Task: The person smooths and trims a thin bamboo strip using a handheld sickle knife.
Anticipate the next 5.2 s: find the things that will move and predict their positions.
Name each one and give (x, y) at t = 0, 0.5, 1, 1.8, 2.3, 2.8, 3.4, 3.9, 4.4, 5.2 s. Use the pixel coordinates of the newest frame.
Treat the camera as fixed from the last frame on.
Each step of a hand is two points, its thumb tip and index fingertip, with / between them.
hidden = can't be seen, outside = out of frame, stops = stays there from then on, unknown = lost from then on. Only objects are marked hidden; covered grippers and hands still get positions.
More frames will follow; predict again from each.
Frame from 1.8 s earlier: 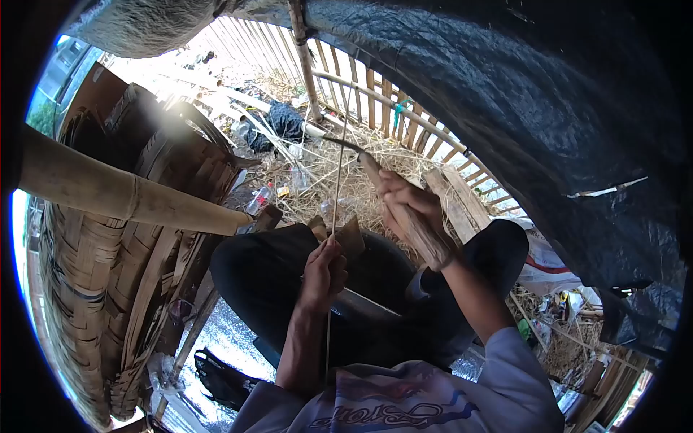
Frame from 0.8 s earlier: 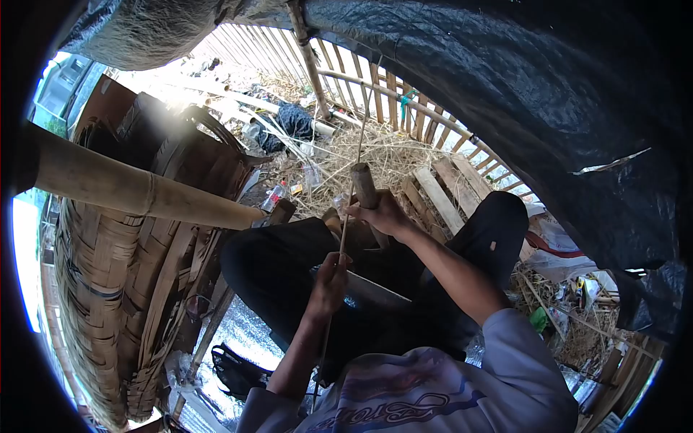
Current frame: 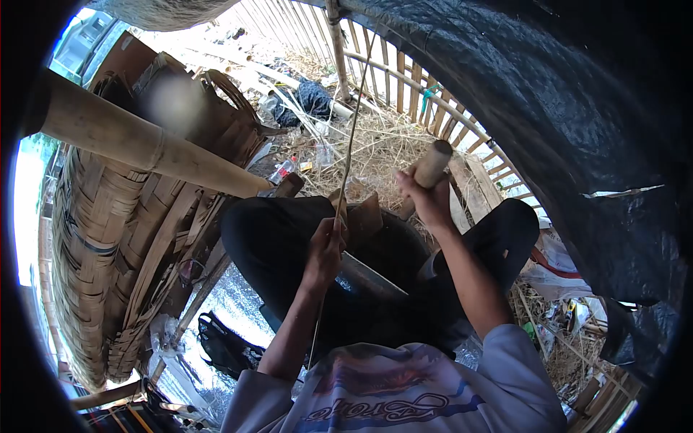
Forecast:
thin bamboo strip: (343, 189) (361, 180) (359, 176) (360, 188) (361, 187) (353, 182) (365, 186) (362, 179) (356, 181) (368, 178)
sickle knife with wooden handle: (423, 176) (403, 228) (386, 230) (391, 230) (383, 227) (408, 232) (387, 236) (386, 248) stops
left hand: (339, 223)/(344, 227) (357, 215)/(362, 208) (358, 213)/(365, 211) (355, 216)/(365, 216) (355, 214)/(364, 214) (350, 208)/(359, 209) (364, 212)/(367, 208) (357, 210)/(365, 209) (352, 211)/(362, 211) (359, 214)/(369, 215)
right hand: (397, 175)/(408, 182) (391, 254)/(406, 250) (375, 262)/(383, 259) (370, 271)/(379, 252) (363, 269)/(371, 251) (386, 254)/(393, 248) (367, 271)/(375, 264) (366, 295)/(376, 282) (367, 297)/(372, 276) (372, 292)/(372, 283)

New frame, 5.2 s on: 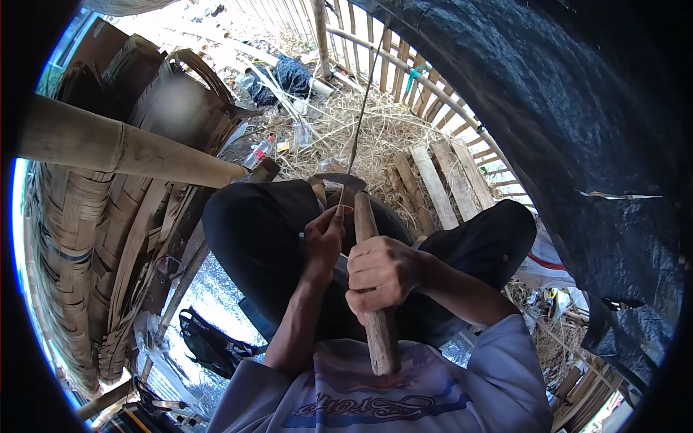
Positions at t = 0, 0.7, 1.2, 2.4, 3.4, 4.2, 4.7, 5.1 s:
thin bamboo strip: (350, 169) (351, 180) (349, 176) (364, 183) (356, 174) (374, 210) (359, 190) (368, 191)
sickle knife with wooden handle: (370, 254) (376, 221) (419, 199) (484, 222) (405, 273) (418, 210) (460, 224) (487, 190)
left hand: (340, 210)/(350, 210) (340, 210)/(351, 211) (340, 210)/(352, 219) (351, 212)/(356, 228) (344, 203)/(350, 220) (363, 231)/(364, 248) (350, 215)/(353, 231) (357, 217)/(360, 234)
right hand: (356, 304)/(357, 296) (360, 261)/(360, 248) (390, 201)/(399, 196) (519, 247)/(514, 236) (388, 335)/(403, 318) (390, 241)/(399, 229) (455, 233)/(465, 224) (545, 186)/(530, 188)

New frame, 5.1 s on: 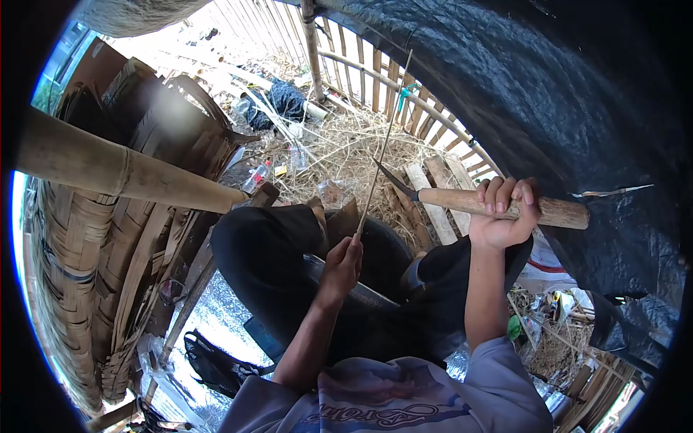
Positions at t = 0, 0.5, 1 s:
sickle knife with wooden handle: (476, 202) (474, 147) (462, 154)
right hand: (531, 193)/(518, 197) (515, 101)/(515, 111) (499, 107)/(499, 119)

